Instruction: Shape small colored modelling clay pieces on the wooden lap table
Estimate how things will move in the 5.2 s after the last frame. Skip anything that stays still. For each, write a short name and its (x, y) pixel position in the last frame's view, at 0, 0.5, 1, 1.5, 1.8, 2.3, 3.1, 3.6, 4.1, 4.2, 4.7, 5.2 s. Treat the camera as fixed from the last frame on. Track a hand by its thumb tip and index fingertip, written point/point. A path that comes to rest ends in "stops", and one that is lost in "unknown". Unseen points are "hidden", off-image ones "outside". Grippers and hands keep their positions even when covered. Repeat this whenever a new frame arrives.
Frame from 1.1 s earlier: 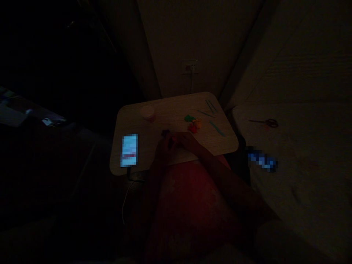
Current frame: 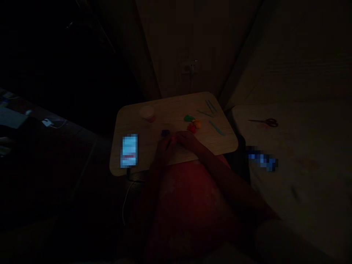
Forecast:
left hand: (177, 139)/(175, 144) (175, 138)/(175, 143) (178, 141)/(171, 143) (178, 139)/(173, 135) (178, 139)/(177, 136) (177, 138)/(176, 139) (175, 139)/(173, 139) (177, 141)/(175, 139) stops
right hand: (174, 136)/(179, 142) (175, 135)/(176, 141) (173, 136)/(175, 143) (172, 136)/(172, 136) (172, 137)/(172, 129) (177, 133)/(177, 123) (172, 136)/(174, 140) (172, 137)/(176, 142) stops

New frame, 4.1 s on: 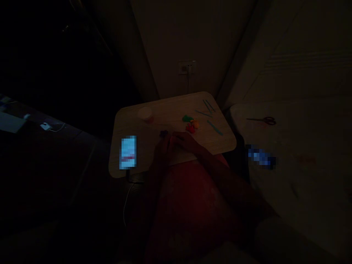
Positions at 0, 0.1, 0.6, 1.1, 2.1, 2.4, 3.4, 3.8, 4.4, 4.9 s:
left hand: (174, 139)/(175, 142) (174, 140)/(174, 143) (172, 137)/(173, 143) (172, 138)/(175, 141) (168, 137)/(172, 140) (173, 137)/(172, 142) (176, 141)/(173, 138) (171, 137)/(173, 130) (176, 141)/(176, 132) (175, 139)/(175, 135)

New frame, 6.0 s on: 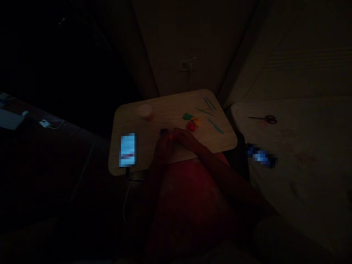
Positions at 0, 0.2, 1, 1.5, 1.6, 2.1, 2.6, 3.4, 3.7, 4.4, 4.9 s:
right hand: (173, 132)/(176, 139) (173, 132)/(176, 140) (171, 136)/(176, 140) (172, 134)/(177, 139) (173, 134)/(177, 139) (171, 136)/(175, 141) (175, 130)/(178, 137) (168, 141)/(174, 144) (172, 133)/(177, 140) (169, 138)/(172, 143) (172, 135)/(174, 143)

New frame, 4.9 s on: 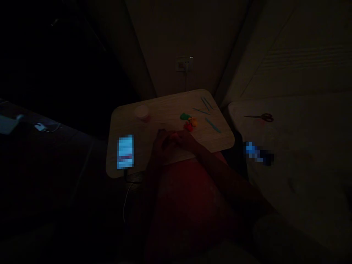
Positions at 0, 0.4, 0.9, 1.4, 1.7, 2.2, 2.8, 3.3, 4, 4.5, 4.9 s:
left hand: (175, 142)/(174, 133) (173, 139)/(173, 136) (172, 138)/(169, 132) (172, 138)/(172, 136) (171, 138)/(172, 139) (172, 139)/(173, 142) (168, 136)/(173, 136) (165, 135)/(171, 137) (173, 138)/(171, 141) (174, 139)/(167, 142) (171, 137)/(170, 142)

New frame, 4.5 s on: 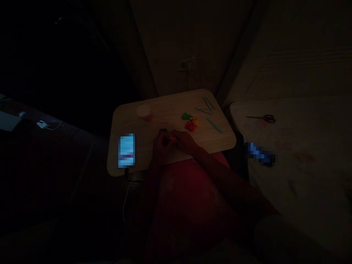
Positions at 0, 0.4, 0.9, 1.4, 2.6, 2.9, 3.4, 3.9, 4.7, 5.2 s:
left hand: (175, 138)/(168, 142) (173, 136)/(171, 141) (169, 135)/(170, 141) (173, 135)/(170, 140) (170, 134)/(169, 141) (172, 136)/(173, 142) (172, 138)/(173, 138) (171, 135)/(172, 139) (171, 136)/(171, 135) (172, 136)/(171, 131)

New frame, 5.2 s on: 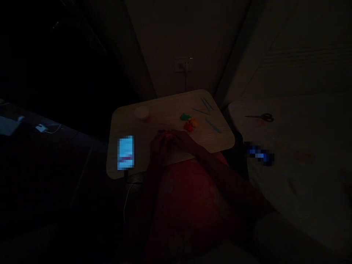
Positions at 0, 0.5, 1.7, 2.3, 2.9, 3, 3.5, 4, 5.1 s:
pinkish-red modelling clay piece: (169, 136) (168, 136) (169, 138) (164, 138) (166, 138) (166, 138) (163, 139) (165, 138) (173, 129)
left hand: (170, 137)/(170, 132) (168, 137)/(170, 131) (170, 139)/(174, 135) (166, 136)/(170, 138) (166, 136)/(170, 140) (166, 136)/(170, 139) (168, 138)/(168, 141) (167, 138)/(170, 139) (168, 142)/(163, 126)
right hand: (167, 136)/(163, 138) (167, 136)/(166, 141) (167, 137)/(168, 144) (166, 142)/(161, 132) (167, 139)/(161, 135) (167, 139)/(162, 136) (166, 143)/(159, 137) (167, 142)/(162, 136) (173, 129)/(170, 128)

